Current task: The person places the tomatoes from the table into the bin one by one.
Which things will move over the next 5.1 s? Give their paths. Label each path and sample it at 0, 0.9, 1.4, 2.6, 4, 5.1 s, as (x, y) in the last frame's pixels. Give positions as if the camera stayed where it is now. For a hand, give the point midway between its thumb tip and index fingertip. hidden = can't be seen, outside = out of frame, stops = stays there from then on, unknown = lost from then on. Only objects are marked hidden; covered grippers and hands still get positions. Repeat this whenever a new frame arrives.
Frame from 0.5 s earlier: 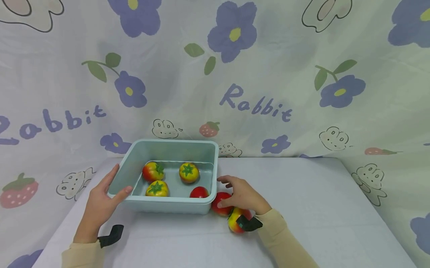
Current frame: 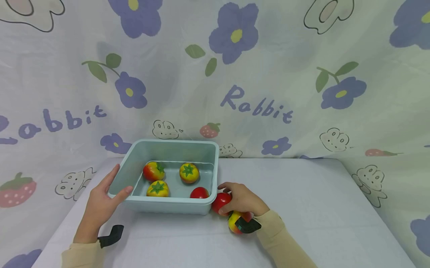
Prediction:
red and yellow tomato: (223, 203) (226, 194) (229, 185) (239, 165) (217, 167) (200, 178)
right hand: (211, 203) (214, 196) (220, 185) (233, 161) (207, 167) (192, 178)

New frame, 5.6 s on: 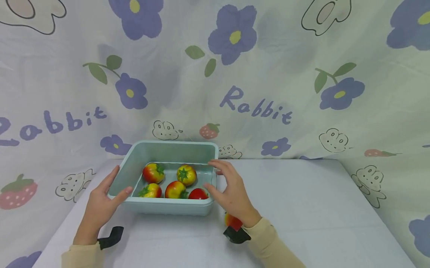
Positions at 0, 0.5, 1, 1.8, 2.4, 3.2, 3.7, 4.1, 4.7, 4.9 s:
red and yellow tomato: (234, 220) (234, 220) (234, 220) (234, 220) (234, 220) (234, 220) (234, 218) (234, 214) (232, 205) (231, 202)
right hand: (198, 175) (209, 171) (218, 176) (225, 194) (227, 205) (225, 219) (226, 219) (226, 215) (224, 206) (224, 203)

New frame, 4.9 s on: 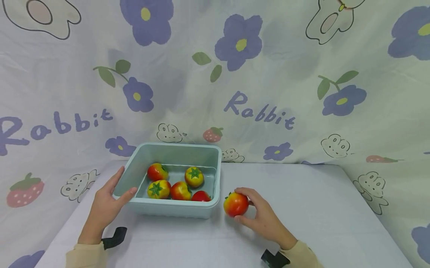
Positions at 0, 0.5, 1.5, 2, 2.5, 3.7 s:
red and yellow tomato: (236, 204) (235, 195) (231, 178) (222, 170) (214, 169) (206, 171)
right hand: (227, 205) (227, 196) (223, 178) (214, 171) (206, 169) (197, 173)

